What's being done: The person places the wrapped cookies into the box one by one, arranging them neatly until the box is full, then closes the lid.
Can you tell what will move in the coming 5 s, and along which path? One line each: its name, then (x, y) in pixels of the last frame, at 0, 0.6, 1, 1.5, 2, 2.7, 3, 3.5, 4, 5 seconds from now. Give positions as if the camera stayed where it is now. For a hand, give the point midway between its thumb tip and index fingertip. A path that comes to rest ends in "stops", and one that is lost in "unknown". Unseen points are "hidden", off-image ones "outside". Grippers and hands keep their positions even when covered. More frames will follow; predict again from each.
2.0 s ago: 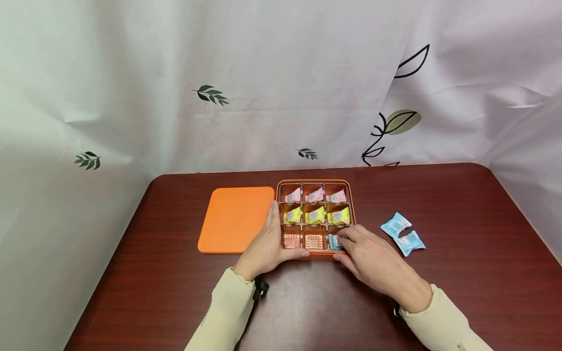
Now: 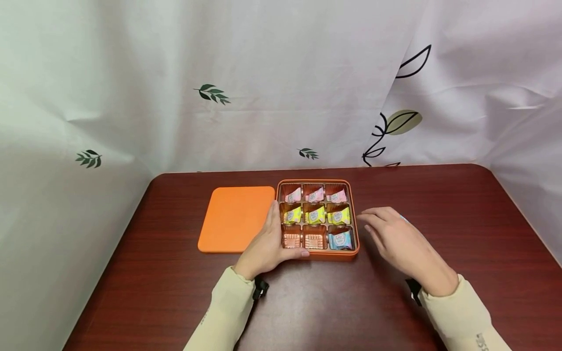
blue wrapped cookie: (395, 226) (395, 226) (395, 226) (395, 226) (394, 225) (389, 222) (387, 220) (386, 217) (384, 219) (381, 223)
right hand: (360, 223) (379, 220) (388, 220) (396, 224) (398, 225) (393, 222) (389, 221) (387, 216) (388, 217) (383, 226)

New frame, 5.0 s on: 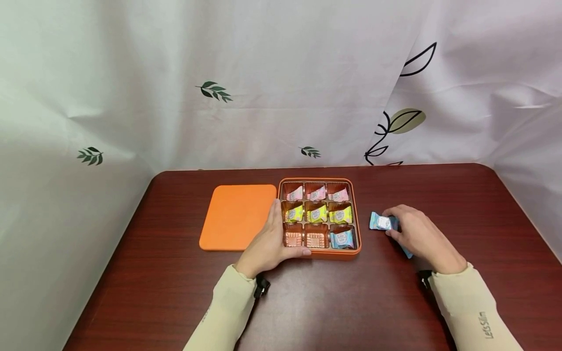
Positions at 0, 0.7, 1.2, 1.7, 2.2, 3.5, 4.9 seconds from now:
blue wrapped cookie: (384, 222) (382, 218) (381, 215) (380, 211) (377, 212) (363, 217) (341, 230)
right hand: (385, 225) (384, 221) (384, 218) (383, 214) (380, 214) (365, 221) (342, 233)

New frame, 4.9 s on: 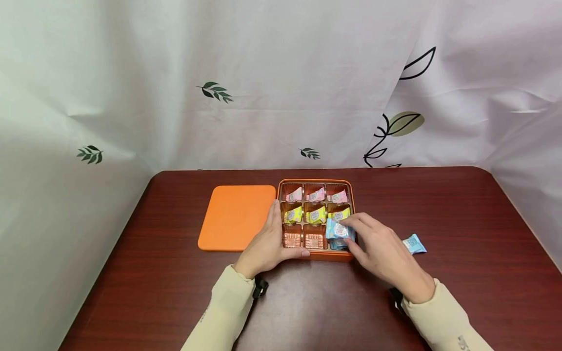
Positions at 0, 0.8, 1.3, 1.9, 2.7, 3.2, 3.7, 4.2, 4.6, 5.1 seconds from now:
blue wrapped cookie: (340, 231) (330, 237) (324, 239) (318, 240) stops
right hand: (341, 234) (328, 240) (321, 244) (315, 243) (308, 244) (308, 241) (314, 241) stops

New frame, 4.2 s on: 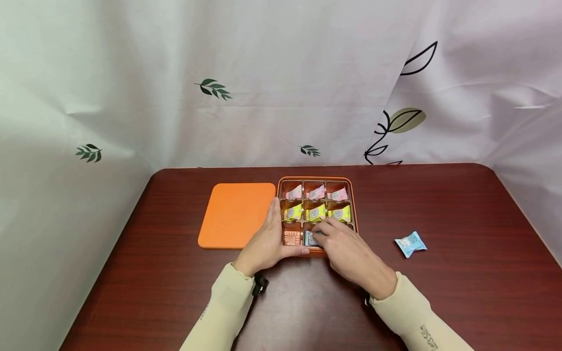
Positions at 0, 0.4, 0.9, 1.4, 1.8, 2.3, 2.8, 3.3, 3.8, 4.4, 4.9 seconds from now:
right hand: (316, 239) (315, 240) (315, 238) (314, 240) (315, 240) (318, 237) (338, 230) (361, 229) (380, 238) (401, 247) (406, 248)

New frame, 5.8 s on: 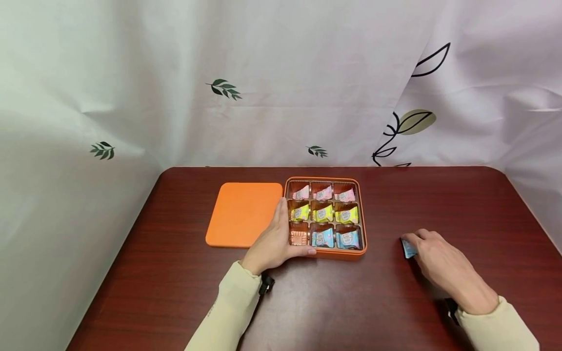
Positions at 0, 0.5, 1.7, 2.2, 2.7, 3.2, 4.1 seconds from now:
blue wrapped cookie: (413, 248) (412, 245) (410, 242) (407, 242) (404, 236) (399, 228) (383, 224)
right hand: (410, 247) (408, 244) (406, 244) (408, 244) (406, 240) (404, 235) (388, 229)

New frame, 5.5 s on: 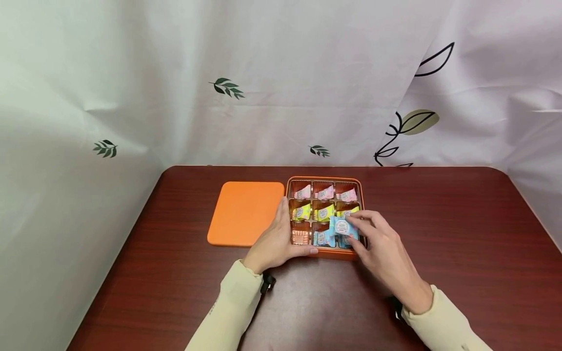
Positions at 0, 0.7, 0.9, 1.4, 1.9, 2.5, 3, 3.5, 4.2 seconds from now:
blue wrapped cookie: (343, 228) (326, 227) (323, 229) (310, 230) (304, 231) (301, 234) stops
right hand: (345, 231) (325, 235) (320, 235) (307, 236) (302, 233) (297, 233) (296, 234) (296, 235) (297, 240)

